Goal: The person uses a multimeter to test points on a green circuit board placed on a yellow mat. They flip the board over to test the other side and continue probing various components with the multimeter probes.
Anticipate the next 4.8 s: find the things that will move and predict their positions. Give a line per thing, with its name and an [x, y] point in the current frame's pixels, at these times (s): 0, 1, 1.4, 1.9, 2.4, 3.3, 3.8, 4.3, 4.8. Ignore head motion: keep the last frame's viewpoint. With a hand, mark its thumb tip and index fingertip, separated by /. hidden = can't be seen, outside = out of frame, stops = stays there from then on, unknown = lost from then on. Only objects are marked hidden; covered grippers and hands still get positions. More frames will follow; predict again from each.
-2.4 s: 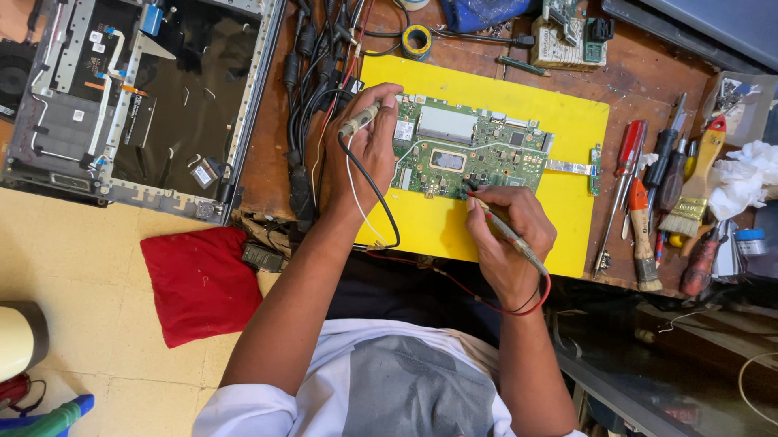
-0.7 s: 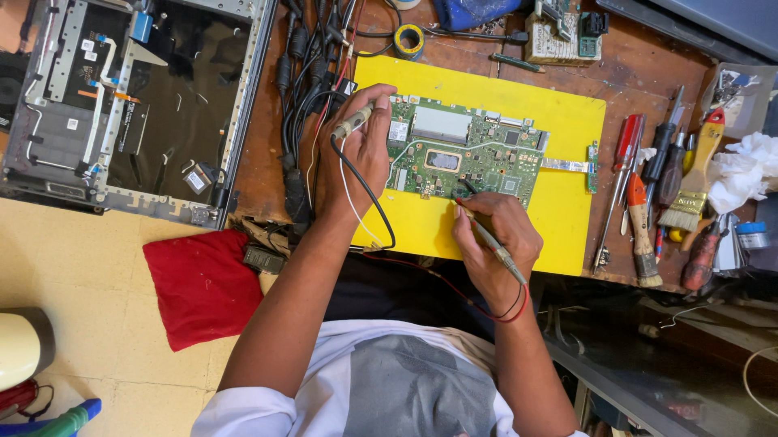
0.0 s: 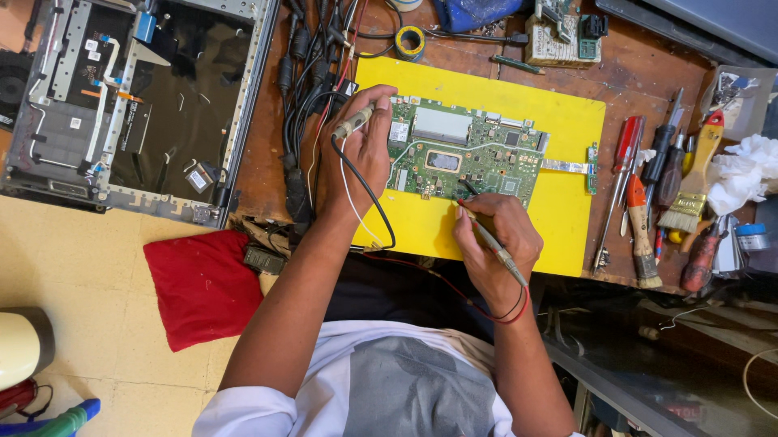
multimeter probe with red lead: [491, 242] [492, 242] [492, 242] [493, 243] [493, 242] [492, 241] [499, 245] [481, 253] [477, 253]

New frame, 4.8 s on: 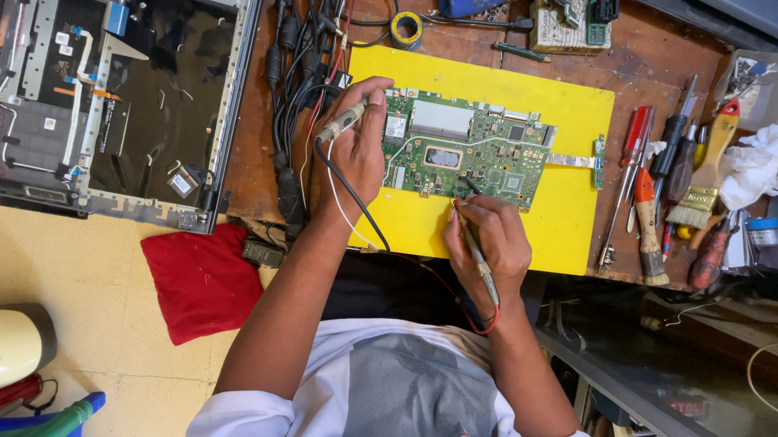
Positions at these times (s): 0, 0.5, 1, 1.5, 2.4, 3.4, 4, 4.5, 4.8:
multimeter probe with black lead: [343, 121] [343, 122] [342, 121] [344, 121] [323, 131] [327, 129] [327, 131] [318, 136] [317, 192]
multimeter probe with red lead: [478, 255] [479, 255] [477, 255] [477, 254] [487, 255] [487, 250] [486, 249] [573, 194] [570, 193]
left hand: [374, 96]/[392, 87] [373, 96]/[392, 85] [372, 95]/[391, 83] [371, 95]/[392, 84] [365, 101]/[392, 89] [367, 101]/[391, 91] [366, 102]/[392, 94] [365, 106]/[388, 91] [361, 124]/[387, 97]
right hand: [455, 211]/[463, 210] [458, 209]/[462, 212] [456, 210]/[460, 211] [457, 209]/[461, 210] [463, 212]/[468, 216] [462, 208]/[467, 209] [462, 208]/[465, 210] [525, 164]/[595, 117] [531, 161]/[585, 126]

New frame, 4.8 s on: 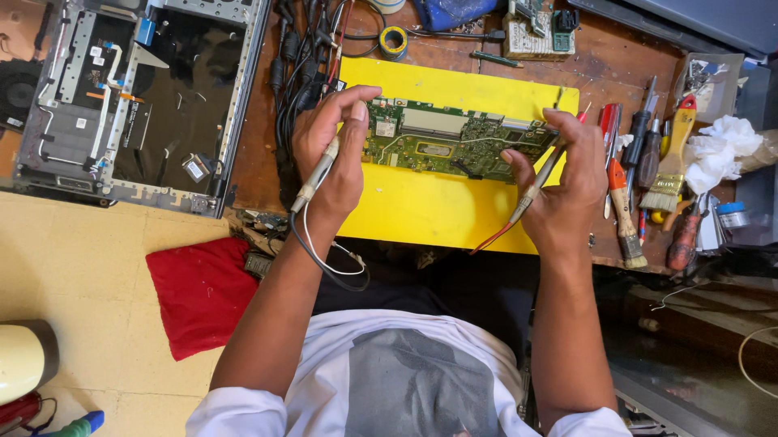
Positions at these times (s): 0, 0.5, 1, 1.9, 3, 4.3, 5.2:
green circuit board: [450, 142] [446, 152] [429, 161] [444, 140] [427, 180] stops
multimeter probe with black lead: [316, 174] [300, 200] [290, 215] [317, 212] [306, 231] [350, 219] [325, 227]
multimeter probe with red lead: [542, 174] [541, 198] [515, 217] [533, 187] [501, 230] [517, 251] [386, 211]
left hand: [353, 112]/[375, 89] [334, 140]/[368, 113] [321, 165]/[350, 123] [335, 162]/[344, 154] [321, 171]/[344, 167] [366, 169]/[373, 159] [338, 179]/[341, 170]
right hand: [507, 148]/[550, 112] [506, 165]/[546, 148] [499, 177]/[518, 180] [531, 142]/[539, 140] [465, 235]/[499, 196] [510, 228]/[517, 214] [348, 225]/[377, 174]

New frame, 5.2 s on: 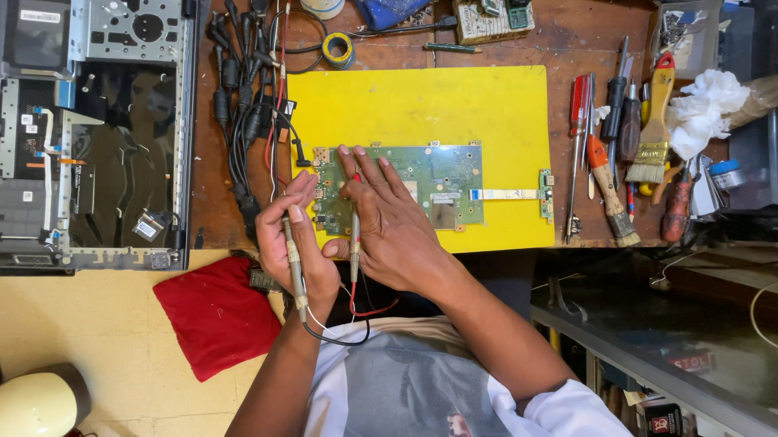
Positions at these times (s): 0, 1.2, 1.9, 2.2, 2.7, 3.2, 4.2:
multimeter probe with black lead: [294, 261] [270, 205] [285, 175] [300, 164] [305, 176] [291, 177] [288, 168]
multimeter probe with red lead: [355, 233] [470, 203] [464, 204] [484, 203] [502, 199] [481, 225] [451, 210]
left hand: [299, 210]/[301, 199] [299, 176]/[302, 163] [315, 160]/[313, 160] [325, 148]/[319, 149] [322, 159]/[318, 160] stops
right hand: [318, 256]/[341, 196] [445, 176]/[416, 169] [432, 180]/[433, 163] [460, 173]/[455, 158] [505, 170]/[497, 147] [435, 202]/[448, 185] [426, 188]/[431, 180]

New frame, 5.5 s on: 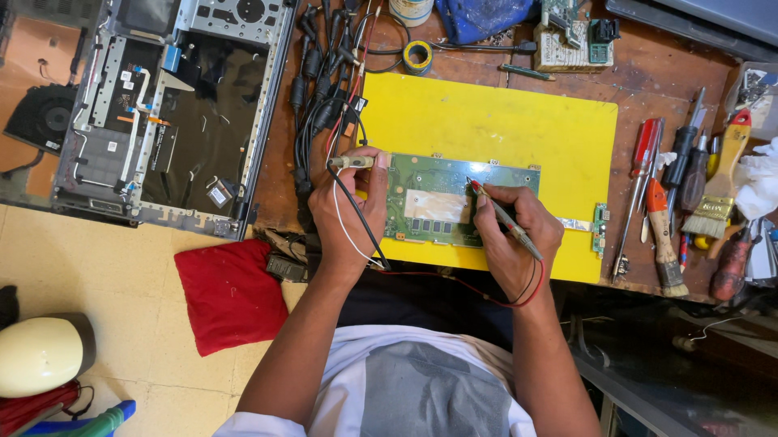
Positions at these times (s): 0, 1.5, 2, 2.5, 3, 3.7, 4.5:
multimeter probe with black lead: [353, 161] [351, 164] [341, 203] [336, 207] stops
multimeter probe with red lead: [507, 221] [544, 230] [551, 236] [504, 244] [493, 238] [495, 235] [501, 236]
left hand: [384, 158]/[380, 156] [382, 159]/[382, 155] [375, 172]/[376, 166] [372, 177]/[374, 170] stops
right hand: [487, 198]/[487, 194] [541, 198]/[550, 189] [550, 207]/[558, 196] [490, 210]/[504, 208] [476, 196]/[489, 200] [481, 193]/[493, 200] [485, 194]/[498, 201]

